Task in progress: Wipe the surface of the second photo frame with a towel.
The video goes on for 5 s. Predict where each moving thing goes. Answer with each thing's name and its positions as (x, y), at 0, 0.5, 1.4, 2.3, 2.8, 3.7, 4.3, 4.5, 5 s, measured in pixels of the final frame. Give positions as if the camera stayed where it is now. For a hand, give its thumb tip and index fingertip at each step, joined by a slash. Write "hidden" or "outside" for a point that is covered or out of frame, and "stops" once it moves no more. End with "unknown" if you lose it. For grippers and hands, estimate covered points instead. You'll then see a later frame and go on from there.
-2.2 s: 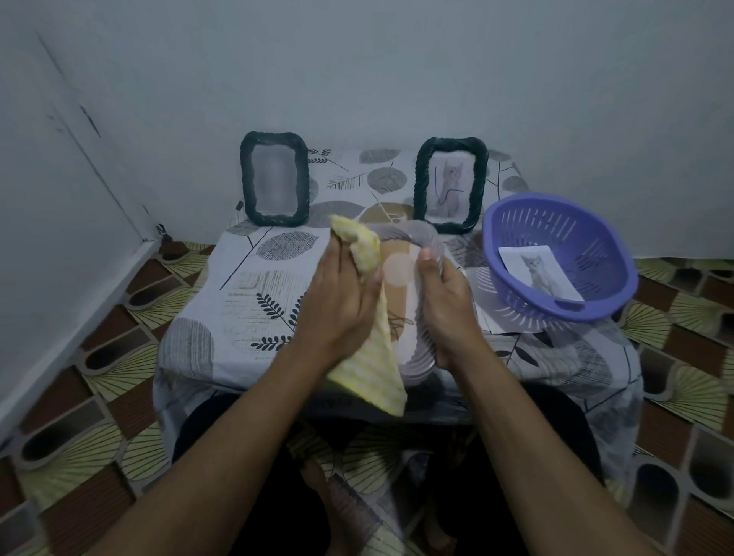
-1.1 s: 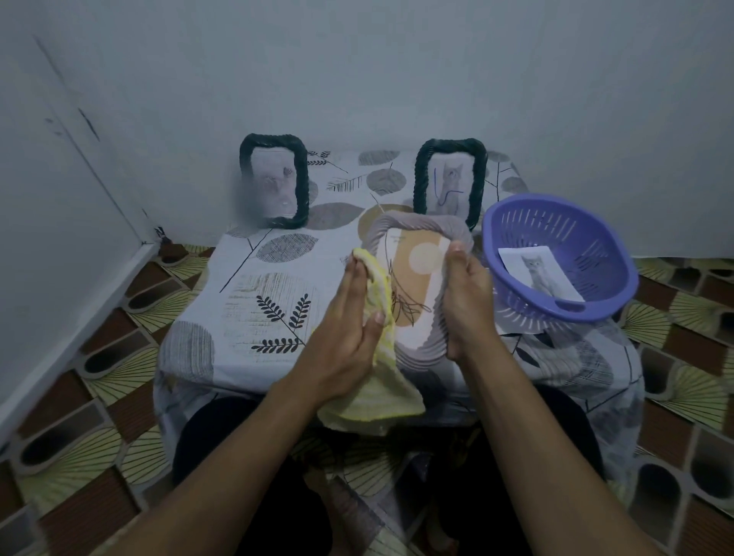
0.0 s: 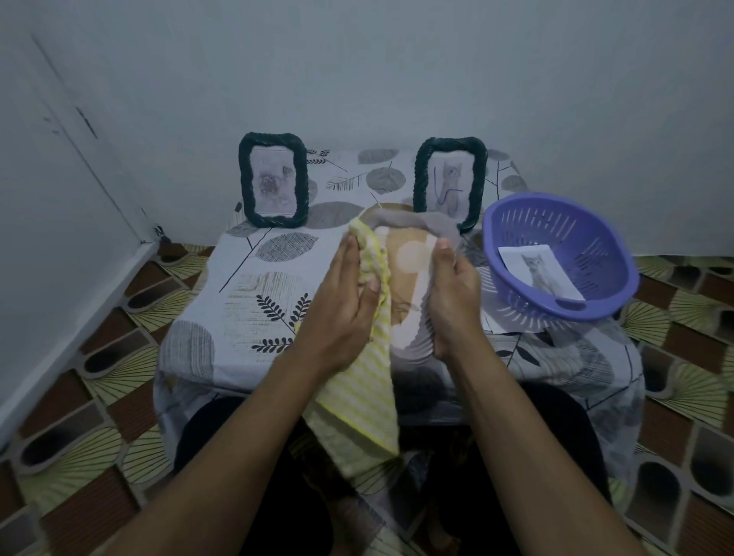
mauve photo frame with flower print: (404, 284) (392, 309) (397, 279) (390, 291) (391, 280) (392, 270) (404, 283) (388, 292) (403, 280)
yellow striped towel: (362, 367) (351, 352) (373, 335) (359, 354) (357, 356) (369, 349) (367, 370) (359, 358) (365, 364)
left hand: (375, 277)/(351, 234) (360, 227)/(353, 204) (340, 257)/(320, 231) (356, 292)/(323, 244) (372, 305)/(355, 251) (324, 265)/(329, 279) (372, 326)/(342, 270) (365, 268)/(335, 214) (378, 300)/(352, 248)
right hand: (441, 241)/(420, 245) (405, 261)/(384, 263) (457, 240)/(434, 253) (428, 241)/(408, 260) (428, 239)/(410, 252) (425, 239)/(404, 249) (432, 239)/(424, 246) (393, 249)/(383, 258) (423, 243)/(413, 250)

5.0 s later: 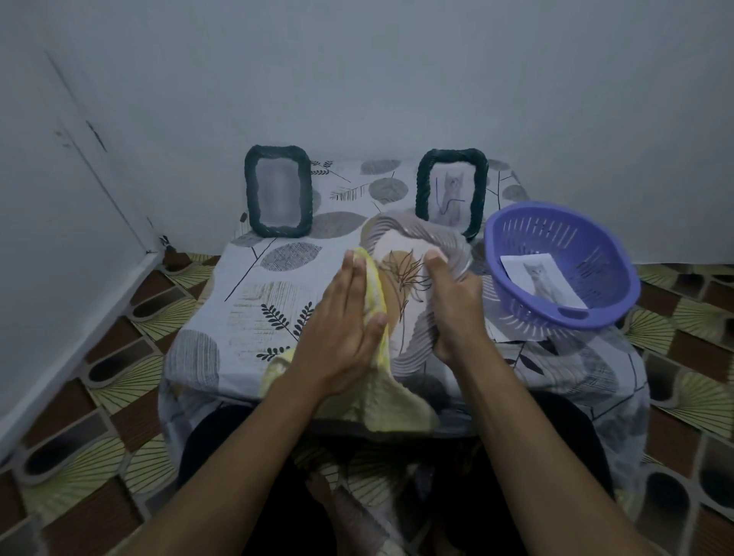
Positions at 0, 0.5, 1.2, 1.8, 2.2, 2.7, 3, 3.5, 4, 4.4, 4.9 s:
mauve photo frame with flower print: (406, 289) (405, 288) (393, 328) (383, 291) (384, 306) (333, 276) (389, 301) (343, 267) (404, 285) (329, 262) (340, 259)
yellow striped towel: (369, 373) (377, 385) (367, 381) (378, 362) (354, 363) (386, 381) (354, 353) (363, 350) (367, 360) (367, 365) (370, 367)
left hand: (382, 308)/(356, 258) (383, 333)/(362, 279) (325, 274)/(330, 304) (342, 278)/(309, 257) (359, 276)/(348, 232) (413, 306)/(416, 253) (339, 253)/(322, 228) (414, 314)/(406, 260) (388, 266)/(370, 228) (396, 307)/(386, 256) (397, 292)/(377, 245)
right hand: (426, 253)/(416, 260) (429, 248)/(420, 260) (417, 279)/(401, 298) (421, 258)/(396, 304) (432, 245)/(399, 298) (432, 259)/(398, 267) (445, 249)/(420, 281) (439, 255)/(400, 260) (406, 271)/(371, 277) (425, 268)/(390, 271) (433, 260)/(406, 259)

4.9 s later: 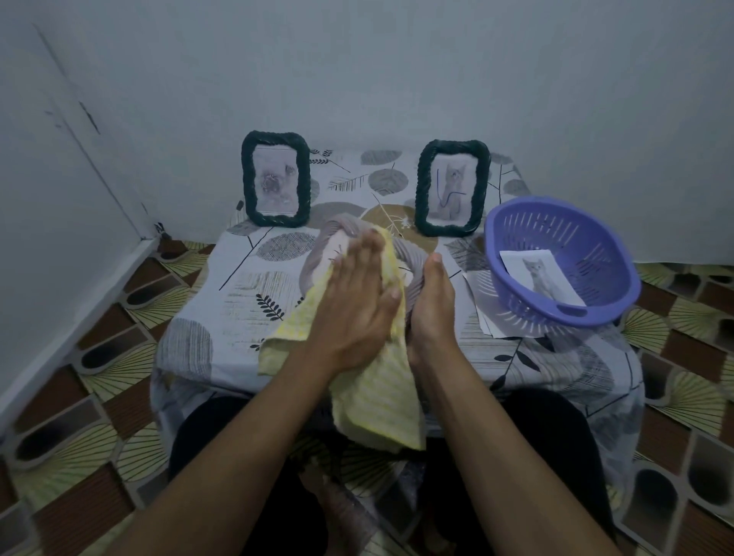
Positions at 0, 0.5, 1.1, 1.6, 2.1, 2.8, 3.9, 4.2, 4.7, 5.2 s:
mauve photo frame with flower print: (337, 250) (385, 273) (412, 277) (387, 286) (384, 290) (388, 282) (368, 262) (364, 289) (371, 314) (390, 280)
yellow striped towel: (365, 361) (330, 335) (287, 326) (243, 309) stops
left hand: (395, 285)/(376, 236) (301, 247)/(299, 228) (338, 337)/(338, 315) (289, 308)/(283, 292) (340, 316)/(341, 269) (365, 302)/(362, 297) (317, 269)/(318, 259) (316, 250)/(338, 255) (349, 258)/(352, 261) (398, 319)/(364, 282)
right hand: (433, 253)/(404, 251) (460, 254)/(435, 253) (479, 275)/(450, 269) (454, 276)/(427, 276) (443, 269)/(412, 269) (433, 272)/(433, 274) (461, 270)/(425, 265) (410, 279)/(384, 286) (399, 304)/(396, 287) (409, 283)/(414, 272)

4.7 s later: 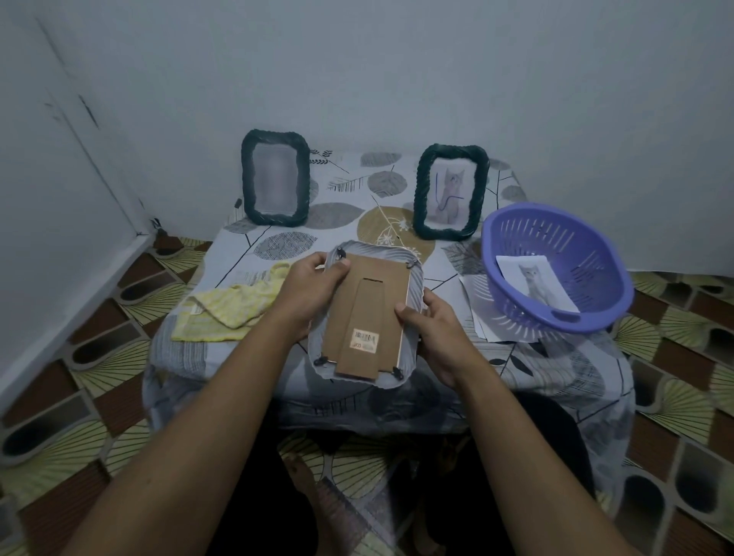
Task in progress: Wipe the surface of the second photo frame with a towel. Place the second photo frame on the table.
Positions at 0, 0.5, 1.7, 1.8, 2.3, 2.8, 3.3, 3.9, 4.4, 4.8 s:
mauve photo frame with flower print: (367, 315) (388, 282) (414, 271) (406, 263) (379, 264) (367, 231) (358, 190) (363, 185) stops
left hand: (347, 259)/(350, 262) (394, 320)/(361, 283) (376, 270)/(366, 288) (363, 269)/(368, 277) (332, 284)/(342, 290) (323, 207)/(350, 220) (318, 173)/(344, 182) (320, 161)/(342, 179) (315, 165)/(334, 189) (326, 189)/(327, 202)
right hand: (396, 305)/(393, 289) (406, 285)/(411, 274) (400, 288)/(380, 289) (399, 291)/(386, 283) (412, 268)/(410, 254) (398, 237)/(405, 221) (385, 210)/(395, 182) (378, 206)/(395, 182) (377, 201)/(397, 183) (381, 203)/(400, 193)

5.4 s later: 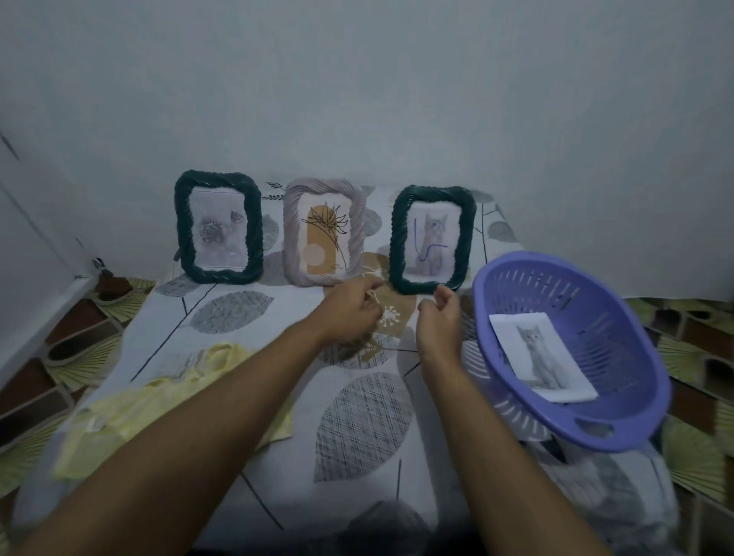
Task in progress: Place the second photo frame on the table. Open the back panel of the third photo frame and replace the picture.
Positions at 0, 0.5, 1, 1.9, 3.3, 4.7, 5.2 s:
green photo frame with scribbled cat picture: (432, 240) (430, 239) (404, 247) (333, 313) (340, 356) (342, 400) (339, 396)
left hand: (380, 306)/(383, 278) (392, 278)/(391, 252) (364, 278)/(362, 254) (286, 384)/(290, 364) (316, 339)/(297, 392) (329, 419)/(291, 412) (328, 419)/(289, 382)
right hand: (423, 303)/(432, 285) (436, 278)/(480, 273) (420, 293)/(449, 288) (356, 307)/(353, 331) (374, 328)/(372, 356) (352, 416)/(392, 384) (343, 400)/(356, 353)

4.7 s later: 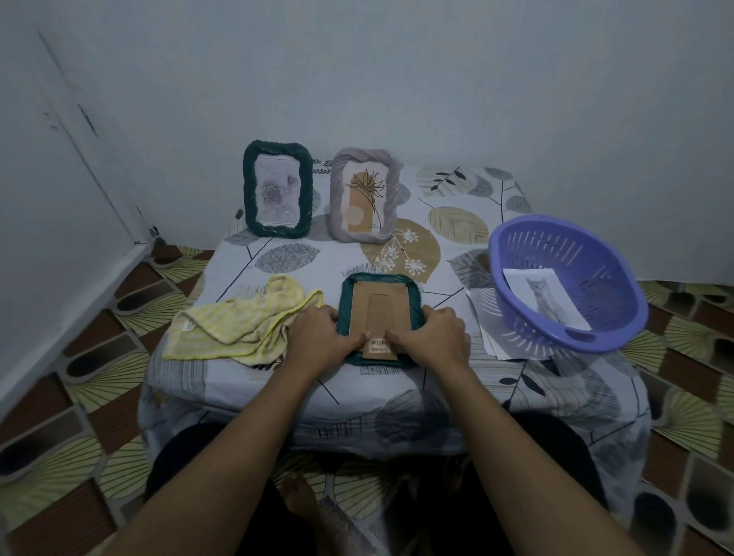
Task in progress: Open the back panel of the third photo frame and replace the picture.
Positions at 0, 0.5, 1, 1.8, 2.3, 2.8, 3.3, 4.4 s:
left hand: (372, 332)/(341, 326) (370, 334)/(337, 310) (351, 277)/(348, 269) (358, 269)/(355, 277) (363, 291)/(344, 298) (371, 318)/(342, 284) stops
right hand: (389, 332)/(420, 315) (381, 321)/(391, 289) (381, 321)/(390, 291) (381, 323)/(389, 292) (382, 322)/(389, 292) (394, 312)/(388, 294) (403, 278)/(411, 281) (398, 304)/(408, 278)

